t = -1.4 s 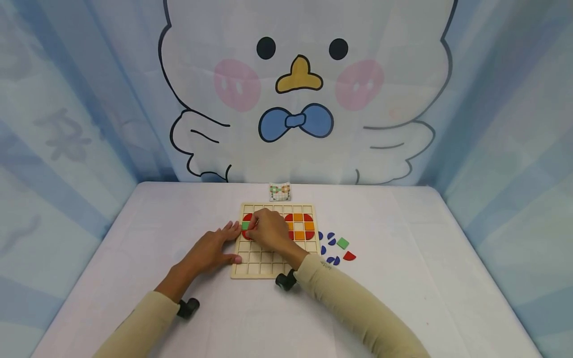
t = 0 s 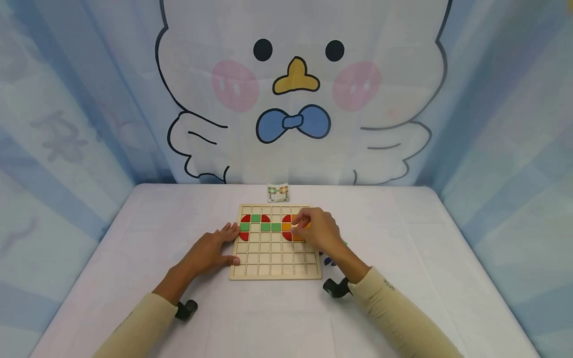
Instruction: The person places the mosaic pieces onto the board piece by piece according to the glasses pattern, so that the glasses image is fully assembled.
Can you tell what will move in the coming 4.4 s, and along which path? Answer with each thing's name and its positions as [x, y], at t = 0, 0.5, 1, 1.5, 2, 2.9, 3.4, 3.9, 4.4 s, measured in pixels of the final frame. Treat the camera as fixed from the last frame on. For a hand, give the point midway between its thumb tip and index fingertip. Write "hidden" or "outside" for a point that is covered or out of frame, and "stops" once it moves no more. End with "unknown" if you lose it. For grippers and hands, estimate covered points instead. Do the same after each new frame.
green square tile: [340, 244] [340, 244] [340, 243] [339, 242] [319, 237] [273, 234] [255, 234] stops
right hand: [294, 227] [329, 230] [341, 241] [340, 238] [322, 234] [277, 232] [261, 232] [258, 234] [268, 230]

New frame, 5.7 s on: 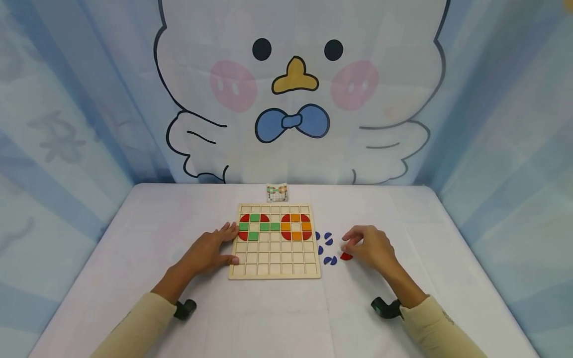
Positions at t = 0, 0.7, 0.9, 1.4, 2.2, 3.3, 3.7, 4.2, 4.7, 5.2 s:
red quarter-circle tile: [346, 257] [340, 253] [334, 248] [307, 237] [268, 234] stops
right hand: [343, 242] [342, 251] [337, 246] [309, 236] [271, 230] [265, 232] [276, 227] [311, 222] [328, 229] [328, 235]

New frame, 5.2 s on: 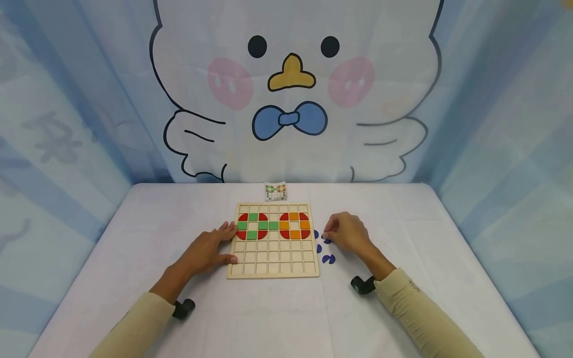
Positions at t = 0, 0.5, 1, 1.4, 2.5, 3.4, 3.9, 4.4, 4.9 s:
blue semicircle tile: [325, 235] [321, 232] [307, 241] stops
blue semicircle tile: [316, 234] [316, 234] hidden hidden [317, 234] [310, 249] [305, 256] stops
right hand: [326, 233] [323, 230] [307, 238] [305, 240] [318, 231] [311, 244] [307, 252] [311, 245] [331, 237]

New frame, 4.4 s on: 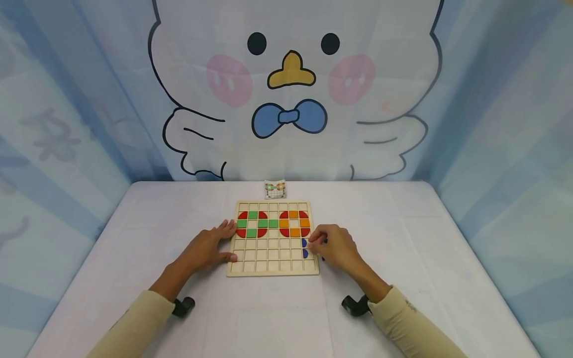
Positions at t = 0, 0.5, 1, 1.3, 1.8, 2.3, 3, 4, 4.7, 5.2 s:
blue semicircle tile: [326, 241] [326, 241] [327, 240] [323, 240] [309, 249] [298, 264] stops
right hand: [311, 244] [331, 236] [328, 240] [326, 239] [312, 248] [300, 262] [299, 266] [323, 244] stops

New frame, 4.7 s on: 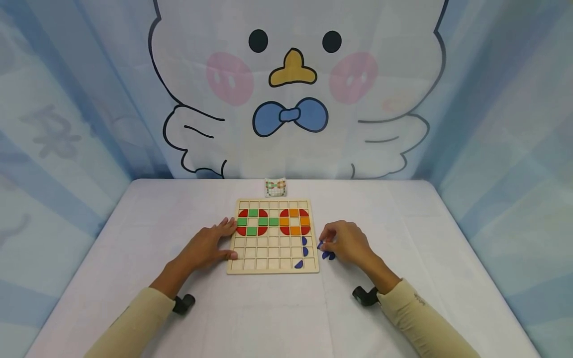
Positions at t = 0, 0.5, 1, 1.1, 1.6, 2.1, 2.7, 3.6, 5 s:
blue semicircle tile: [320, 245] [320, 246] [309, 238] [303, 237] [270, 238] [247, 240] [242, 241] stops
right hand: [322, 244] [321, 246] [308, 238] [303, 238] [271, 238] [249, 238] [243, 240] [279, 238] [324, 251]

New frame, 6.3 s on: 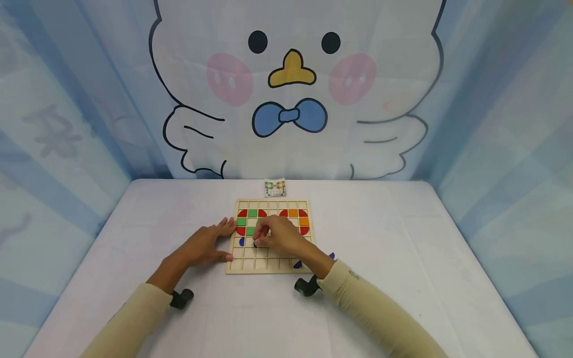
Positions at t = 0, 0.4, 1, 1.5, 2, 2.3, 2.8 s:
blue semicircle tile: [255, 245] [241, 251] stops
right hand: [257, 241] [241, 247] [240, 249] [248, 247] [291, 245] [318, 249] [333, 257]

